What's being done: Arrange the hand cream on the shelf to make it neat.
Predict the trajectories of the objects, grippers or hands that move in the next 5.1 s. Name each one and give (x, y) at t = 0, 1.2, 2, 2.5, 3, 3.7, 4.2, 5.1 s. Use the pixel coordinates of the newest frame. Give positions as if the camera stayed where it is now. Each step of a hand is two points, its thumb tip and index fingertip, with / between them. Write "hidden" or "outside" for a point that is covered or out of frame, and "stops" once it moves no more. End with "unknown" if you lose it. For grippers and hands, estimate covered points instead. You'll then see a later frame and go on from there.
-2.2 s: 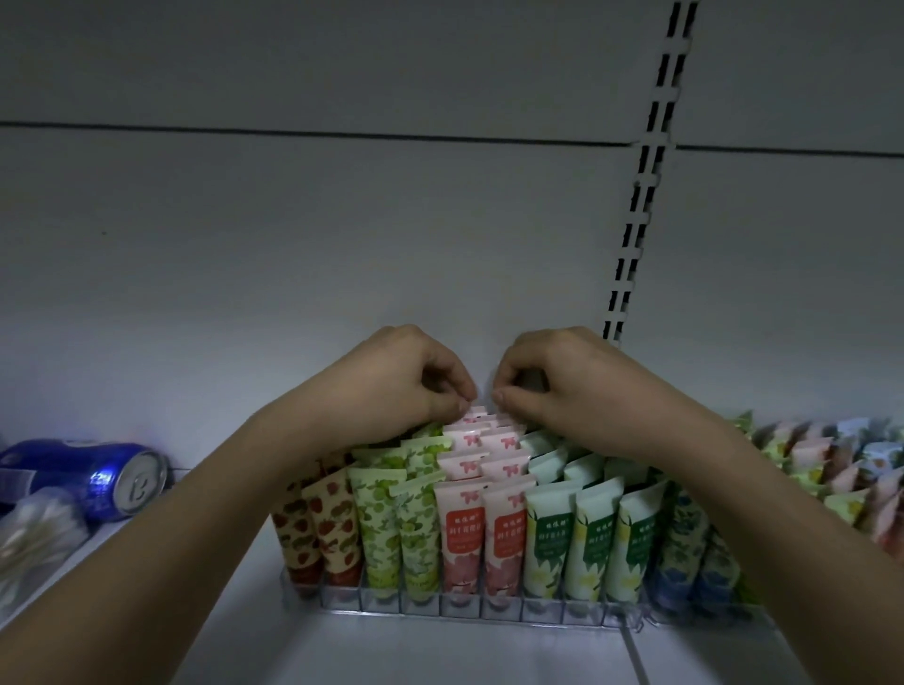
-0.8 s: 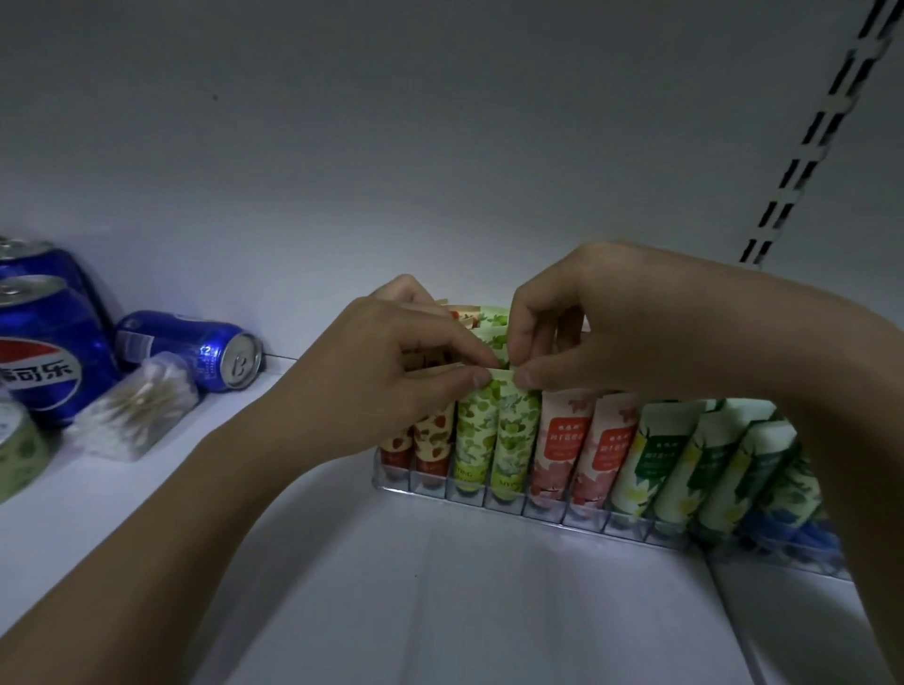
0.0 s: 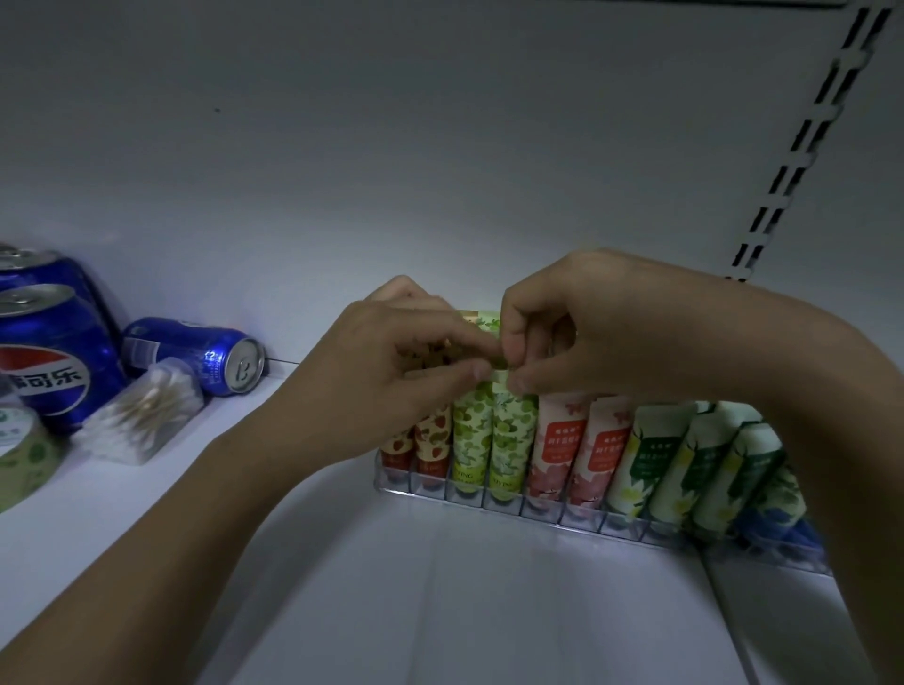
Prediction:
left hand: (501, 367)/(513, 350) (497, 359)/(502, 358) (504, 341)/(512, 340) (495, 333)/(508, 331) (496, 303)/(509, 298) (501, 306)/(501, 311) (475, 315)/(495, 315) (502, 303)/(504, 307)
right hand: (496, 383)/(509, 366) (514, 350)/(519, 354) (514, 346)/(516, 349) (507, 340)/(511, 338) (519, 301)/(533, 310) (519, 313)/(524, 321) (504, 314)/(496, 315) (515, 303)/(515, 311)

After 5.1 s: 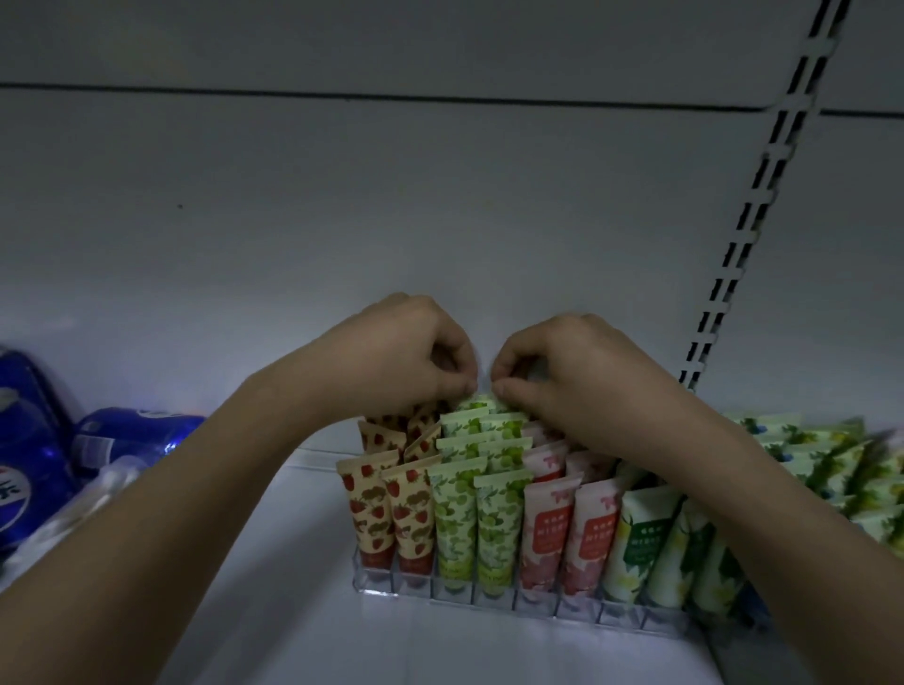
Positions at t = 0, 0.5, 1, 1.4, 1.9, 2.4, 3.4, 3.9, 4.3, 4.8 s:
left hand: (478, 379)/(480, 383) (365, 393)/(379, 392) (370, 465)/(377, 458) (339, 399)/(353, 391) (366, 431)/(367, 423) (345, 393)/(355, 385) (358, 405)/(372, 399) (372, 394)/(387, 382) (376, 395)/(391, 388) (370, 404)/(385, 402)
right hand: (491, 379)/(492, 387) (395, 375)/(401, 390) (385, 461)/(398, 473) (419, 382)/(425, 395) (400, 437)/(412, 445) (416, 378)/(420, 389) (404, 401)/(418, 407) (412, 383)/(416, 385) (414, 384)/(421, 389) (417, 407)/(423, 411)

